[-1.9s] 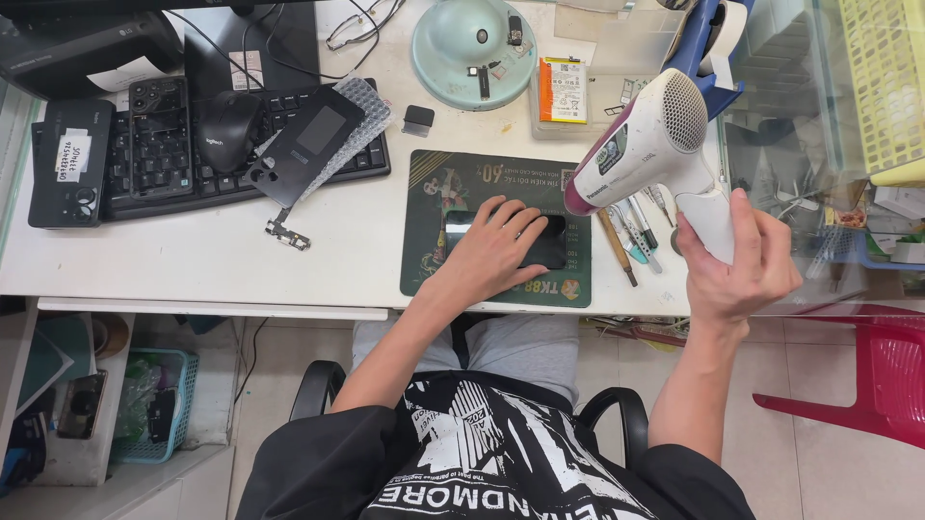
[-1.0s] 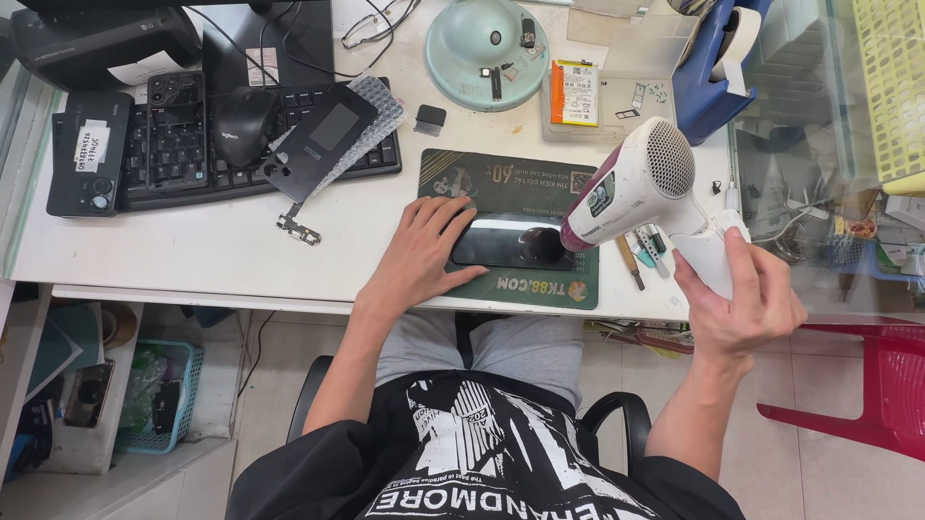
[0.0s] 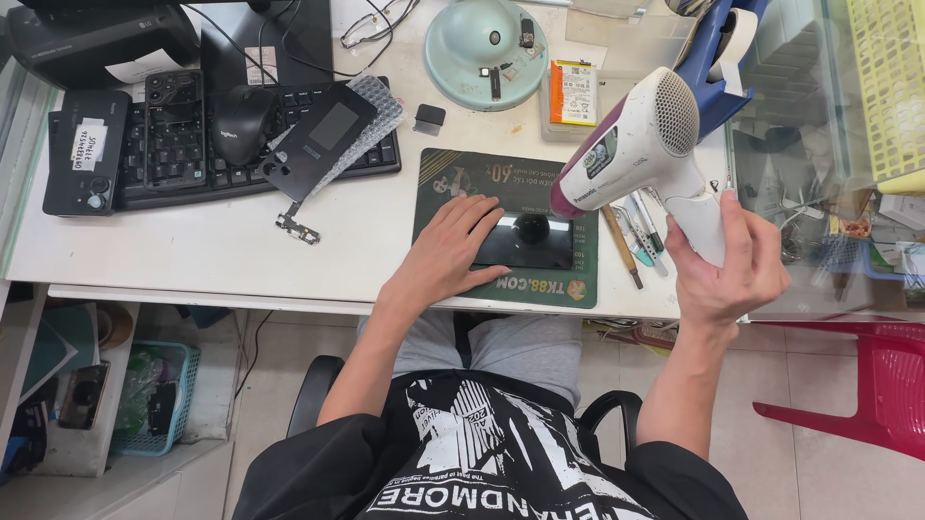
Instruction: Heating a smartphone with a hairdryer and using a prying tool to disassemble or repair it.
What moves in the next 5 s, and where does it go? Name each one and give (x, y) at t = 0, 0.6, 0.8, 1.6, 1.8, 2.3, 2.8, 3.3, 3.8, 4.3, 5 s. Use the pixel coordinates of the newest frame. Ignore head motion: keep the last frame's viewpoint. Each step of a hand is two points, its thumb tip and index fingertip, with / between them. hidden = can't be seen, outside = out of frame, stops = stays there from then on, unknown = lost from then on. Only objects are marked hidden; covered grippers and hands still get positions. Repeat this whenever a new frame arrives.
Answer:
white and purple hairdryer: (646, 147) (657, 149) (673, 147) (852, 380) (757, 345) (690, 334) (680, 317) stops
black smartphone: (515, 241) (514, 240) (514, 240) (529, 236) (527, 240) (523, 241) (521, 240) (530, 238) stops
teal prying tool: (640, 254) (640, 254) (640, 254) (640, 254) (640, 254) (640, 254) (640, 254) (652, 250) (673, 235) (569, 220) (531, 221)
left hand: (511, 268)/(500, 212) (514, 269)/(505, 213) (514, 269)/(505, 214) (516, 255)/(510, 215) (511, 262)/(511, 218) (506, 266)/(507, 217) (505, 267)/(506, 215) (512, 262)/(516, 207) (516, 262)/(510, 195) (508, 254)/(512, 189) (505, 252)/(503, 189)
right hand: (672, 213)/(729, 196) (681, 216)/(738, 199) (695, 228)/(751, 205) (802, 410)/(800, 419) (732, 362)/(737, 374) (669, 332)/(684, 347) (651, 370)/(641, 370) (645, 254)/(650, 238) (695, 230)/(688, 234) (573, 213)/(569, 213) (547, 216)/(538, 216)

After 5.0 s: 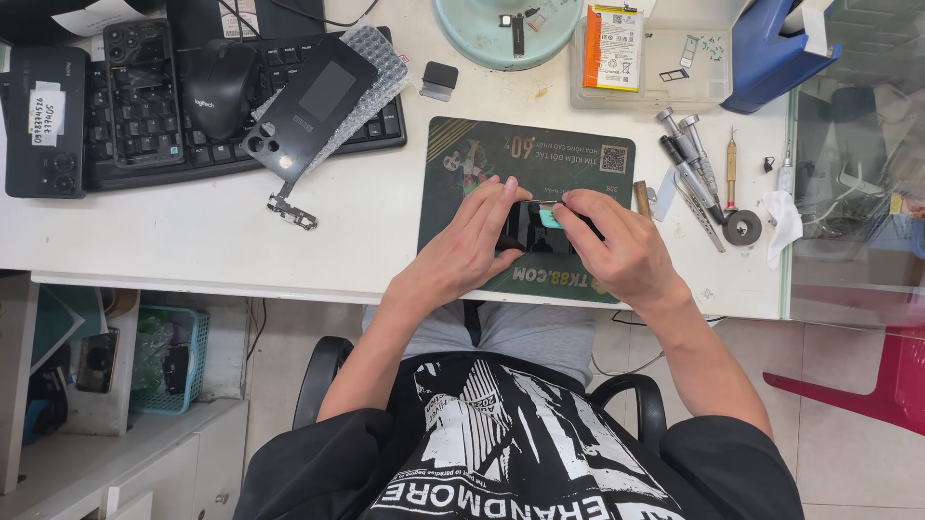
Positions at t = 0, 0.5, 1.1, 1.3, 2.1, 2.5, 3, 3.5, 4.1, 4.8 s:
left hand: (519, 245)/(520, 181) (517, 246)/(522, 182) (519, 246)/(524, 184) (520, 248)/(527, 186) (515, 244)/(530, 196) (514, 246)/(534, 201) (514, 246)/(531, 197) (513, 245)/(531, 195) (501, 258)/(503, 191) (507, 256)/(505, 202)
right hand: (570, 208)/(559, 208) (568, 210)/(561, 211) (570, 211)/(562, 211) (570, 211)/(561, 212) (574, 214)/(566, 214) (564, 209)/(559, 212) (562, 209)/(560, 212) (553, 202)/(554, 208) (552, 202)/(552, 207) (538, 204)/(539, 210)

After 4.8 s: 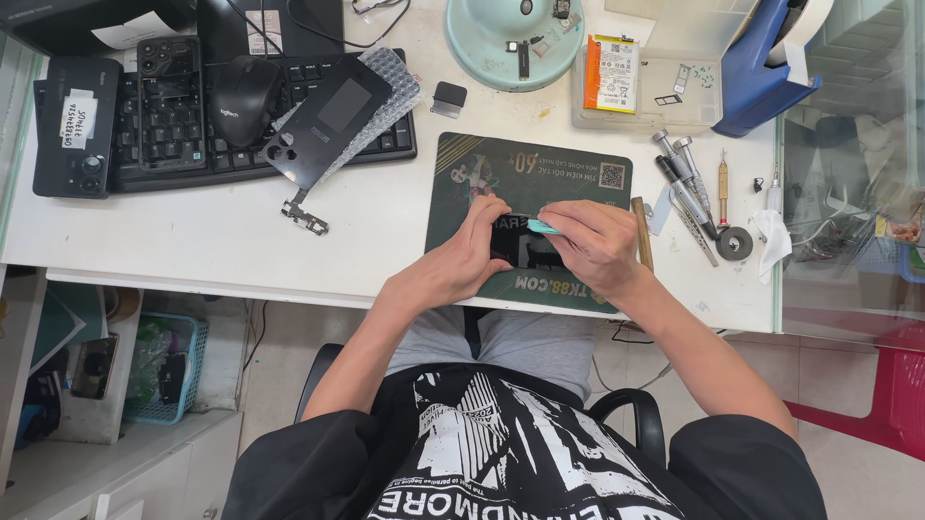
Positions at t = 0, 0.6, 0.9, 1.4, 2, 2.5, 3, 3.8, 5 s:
teal prying tool: (542, 225) (541, 232) (540, 230) (539, 225) (523, 227) (525, 222) (544, 230) (542, 241) (522, 235)
right hand: (540, 215)/(541, 220) (536, 222)/(540, 222) (554, 228)/(553, 226) (552, 222)/(548, 220) (531, 221)/(528, 222) (528, 214)/(525, 222) (544, 225)/(541, 226) (553, 233)/(550, 231) (526, 225)/(525, 229)

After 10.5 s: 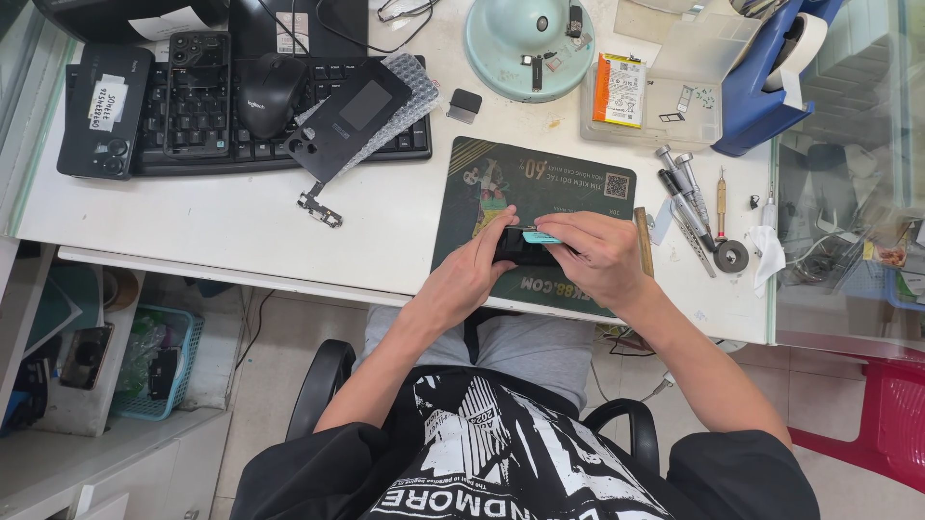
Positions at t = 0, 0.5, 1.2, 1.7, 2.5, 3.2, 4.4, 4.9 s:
black smartphone: (558, 250) (556, 249) (552, 249) (561, 245) (539, 218) (548, 236) stops
teal prying tool: (541, 237) (543, 234) (567, 234) (632, 218) (568, 257) (598, 224) (551, 223) (551, 222)
left hand: (514, 262)/(514, 212) (514, 261)/(513, 213) (515, 264)/(515, 207) (523, 259)/(534, 211) (556, 216)/(506, 204) (528, 254)/(539, 201) (514, 260)/(532, 195) (515, 260)/(534, 199)
right hand: (542, 229)/(541, 232) (542, 227)/(540, 230) (551, 226)/(550, 225) (608, 215)/(606, 215) (547, 248)/(554, 250) (573, 224)/(578, 222) (567, 216)/(559, 219) (570, 216)/(561, 219)

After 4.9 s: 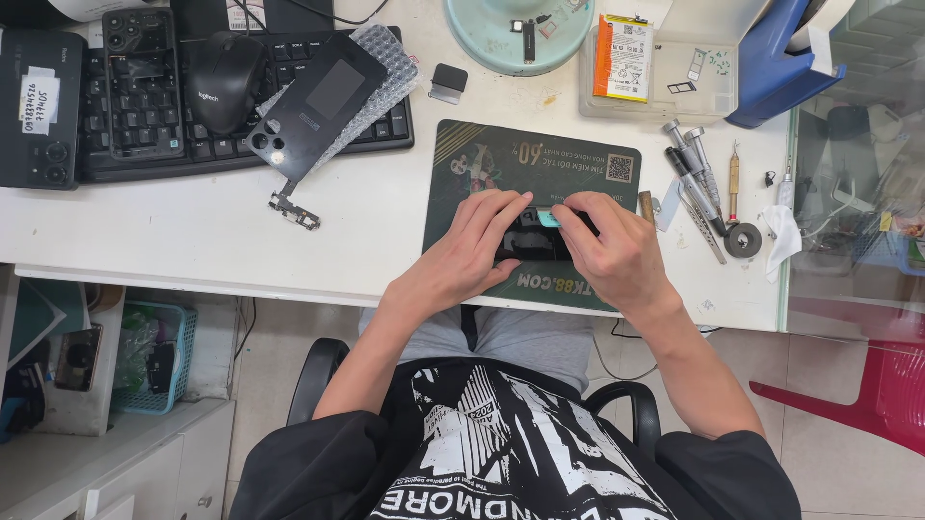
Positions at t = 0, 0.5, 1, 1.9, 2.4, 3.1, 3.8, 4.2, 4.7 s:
teal prying tool: (549, 218) (552, 226) (557, 228) (548, 235) (554, 228) (554, 247) (586, 223) (574, 228) (547, 233)
left hand: (511, 259)/(530, 196) (512, 254)/(534, 208) (515, 254)/(531, 224) (517, 253)/(520, 246) (514, 249)/(511, 254) (518, 255)/(519, 242) (493, 253)/(518, 205) (491, 250)/(509, 202) (495, 248)/(510, 204)
right hand: (569, 210)/(560, 215) (569, 214)/(566, 227) (564, 216)/(564, 225) (558, 224)/(554, 232) (552, 218)/(556, 225) (551, 235)/(553, 212) (585, 216)/(582, 217) (573, 212)/(574, 216) (558, 220)/(555, 230)

